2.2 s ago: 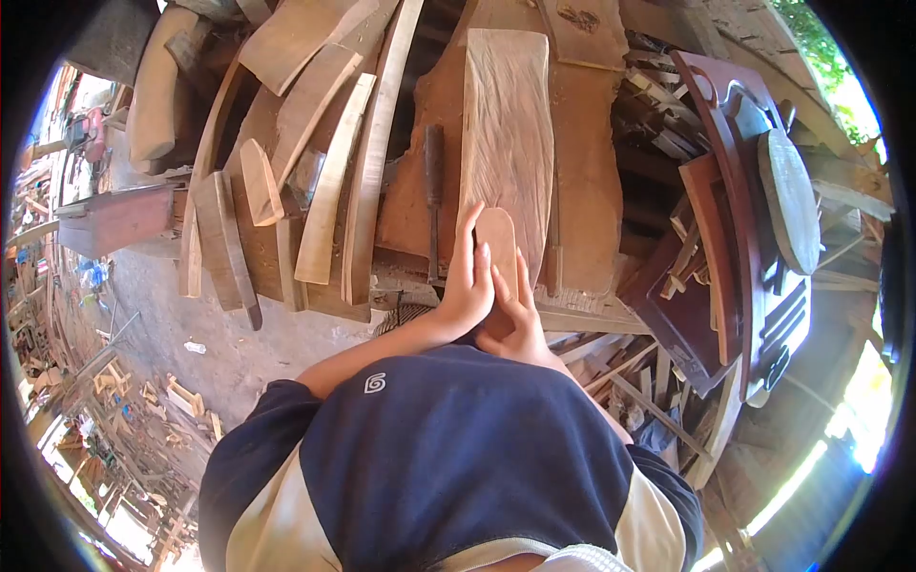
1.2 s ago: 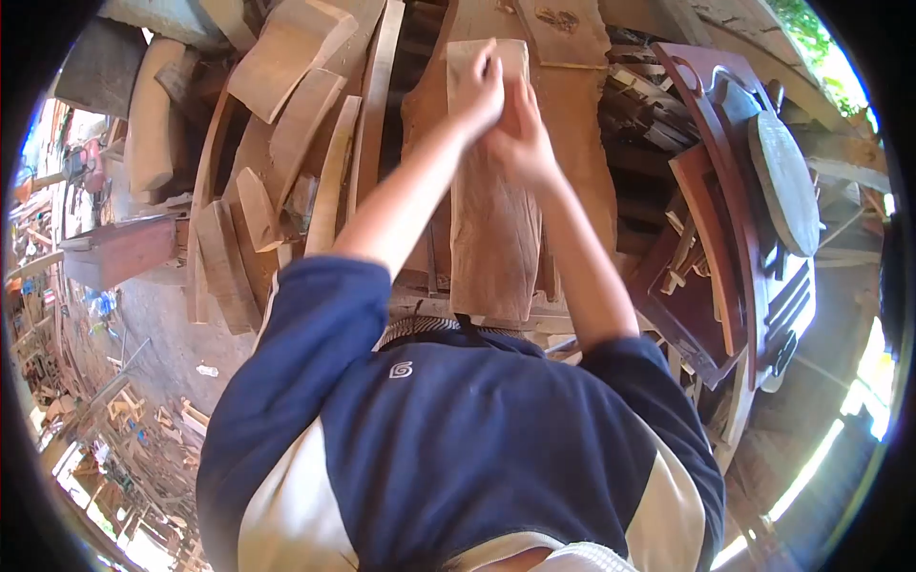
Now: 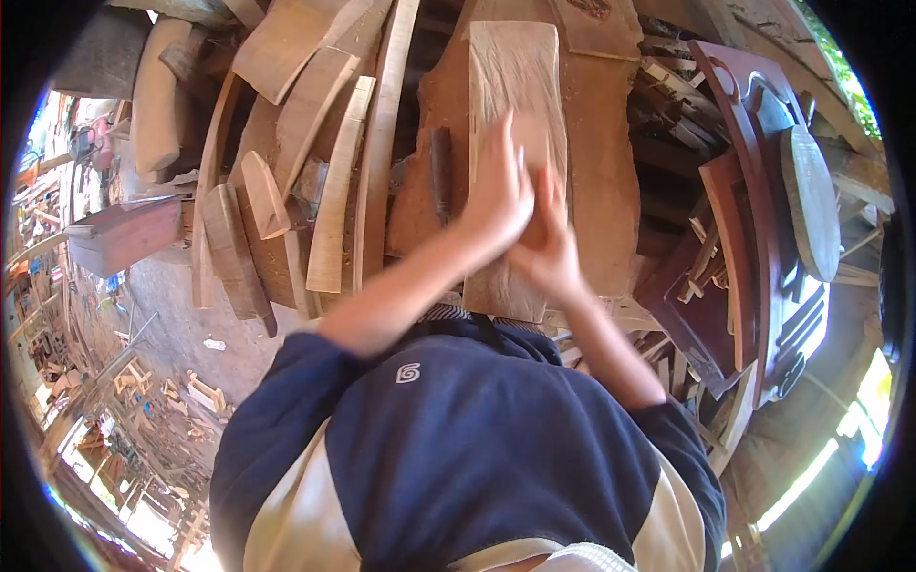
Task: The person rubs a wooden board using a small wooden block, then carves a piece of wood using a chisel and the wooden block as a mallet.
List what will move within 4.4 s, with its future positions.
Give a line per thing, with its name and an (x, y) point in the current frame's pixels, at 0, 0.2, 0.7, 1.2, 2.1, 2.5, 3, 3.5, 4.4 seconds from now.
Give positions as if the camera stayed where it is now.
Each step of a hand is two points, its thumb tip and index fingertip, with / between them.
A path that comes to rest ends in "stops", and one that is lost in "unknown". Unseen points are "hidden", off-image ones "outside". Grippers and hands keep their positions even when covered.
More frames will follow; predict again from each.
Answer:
small rounded wooden block: (532, 183) (521, 253) (532, 84) (531, 125) (531, 98) (525, 191) (533, 79) (525, 272) (510, 277)
short wedge-shaped wood offcut: (265, 194) (265, 194) (265, 194) (265, 194) (265, 194) (265, 194) (265, 194) (265, 194) (251, 217)
left hand: (520, 148)/(508, 109) (511, 227)/(500, 182) (531, 52)/(511, 31) (512, 88)/(508, 63) (511, 73)/(500, 48) (509, 163)/(499, 131) (512, 50)/(505, 39) (300, 226)/(258, 222) (276, 239)/(287, 233)
right hand: (508, 235)/(546, 165) (490, 309)/(528, 236) (503, 137)/(545, 72) (500, 186)/(548, 115) (502, 153)/(539, 95) (499, 243)/(545, 181) (501, 132)/(542, 79) (509, 322)/(550, 254) (495, 323)/(535, 256)

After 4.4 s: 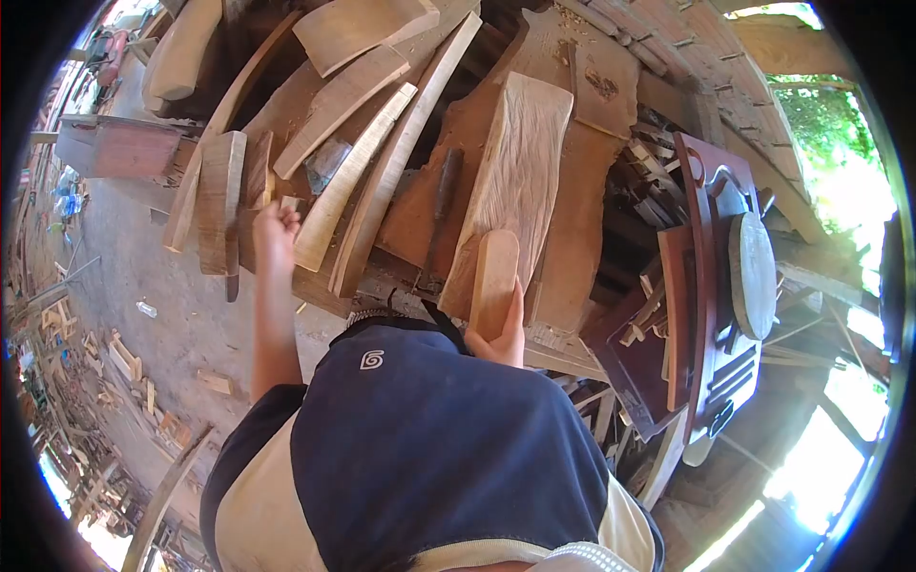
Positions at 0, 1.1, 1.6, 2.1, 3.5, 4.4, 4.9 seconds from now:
small rounded wooden block: (494, 283) (534, 159) (489, 293) (547, 116) (529, 171) (541, 147) (508, 291)
left hand: (275, 200)/(286, 199) (561, 159)/(532, 109) (509, 284)/(487, 227) (566, 117)/(537, 72) (546, 169)/(525, 112) (569, 140)/(543, 87) (530, 279)/(521, 224)
right hand: (473, 321)/(518, 270) (503, 189)/(530, 158) (447, 329)/(501, 281) (521, 151)/(540, 118) (487, 208)/(523, 172) (508, 175)/(567, 140) (471, 334)/(526, 293)

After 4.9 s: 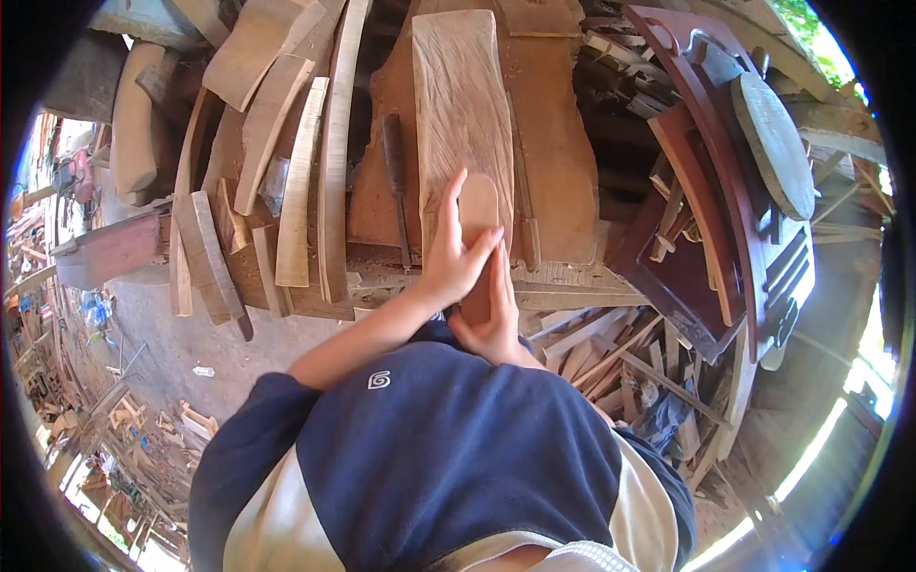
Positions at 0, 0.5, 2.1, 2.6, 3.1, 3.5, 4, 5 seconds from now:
small rounded wooden block: (478, 243) (469, 38) hidden (462, 229) (461, 66) (464, 220) (465, 63) (460, 222)
left hand: (497, 221)/(464, 164) (469, 5)/outside unknown
right hand: (459, 301)/(501, 239) (453, 75)/(486, 19) unknown

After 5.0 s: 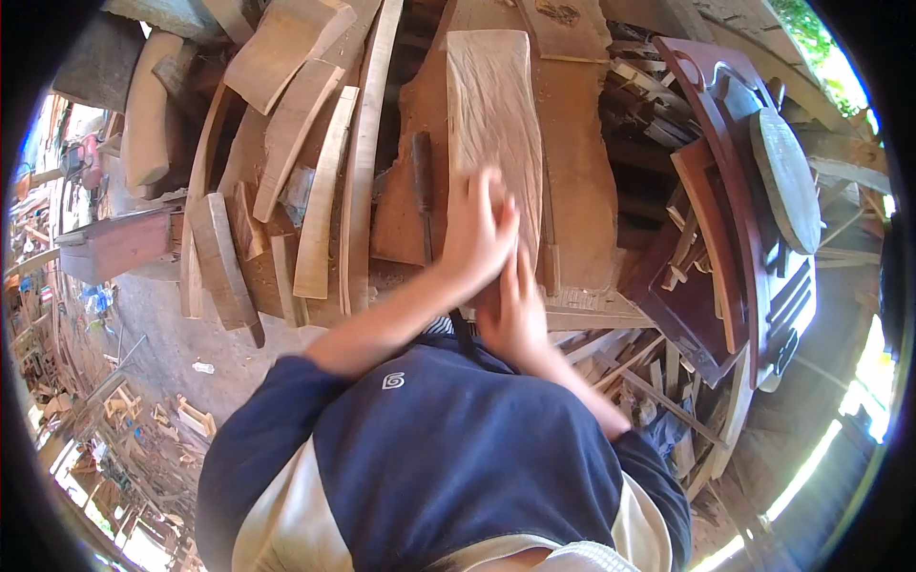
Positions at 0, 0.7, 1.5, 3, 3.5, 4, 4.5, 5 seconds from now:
small rounded wooden block: (492, 250) (503, 105) (499, 100) hidden (495, 279) (484, 139) (490, 116) (496, 209)
left hand: (507, 201)/(497, 173) (522, 65)/(507, 47) (527, 57)/(502, 39) unknown
right hand: (488, 301)/(518, 243) (490, 140)/(533, 91) (484, 120)/(527, 72) unknown

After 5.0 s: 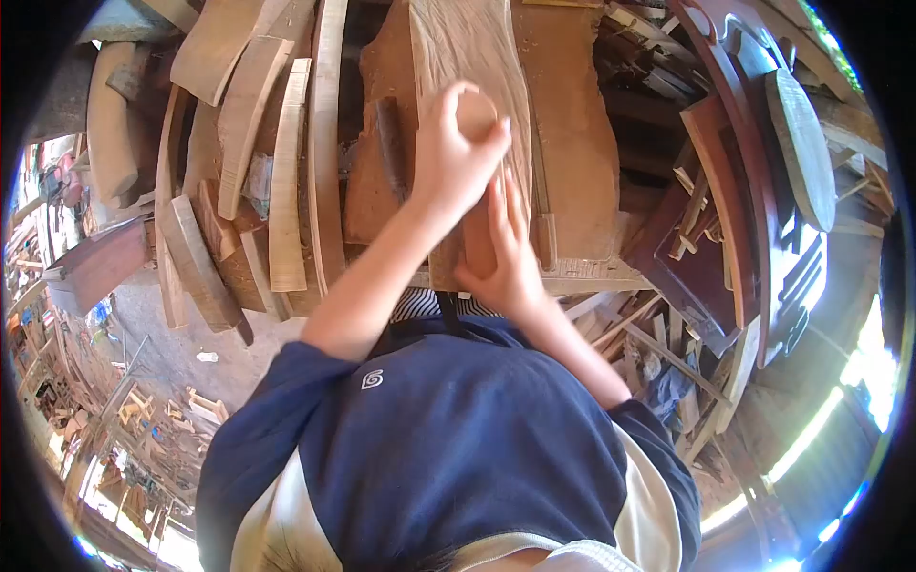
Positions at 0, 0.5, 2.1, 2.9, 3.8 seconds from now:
small rounded wooden block: (477, 186) hidden hidden (458, 20) (469, 43)

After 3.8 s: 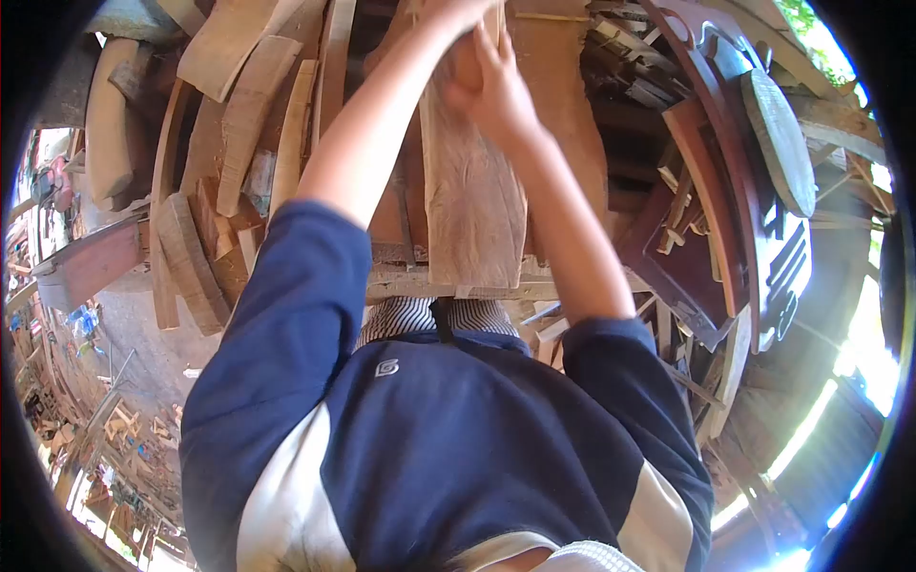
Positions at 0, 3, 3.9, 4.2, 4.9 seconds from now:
small rounded wooden block: (469, 50) (491, 179) (462, 56) (478, 86) (477, 25)
left hand: outside (468, 131)/(443, 116) outside (473, 33)/(457, 9) outside
right hand: (449, 97)/(482, 26) (510, 223)/(548, 175) (465, 38)/(482, 6) (473, 102)/(488, 55) (476, 12)/outside

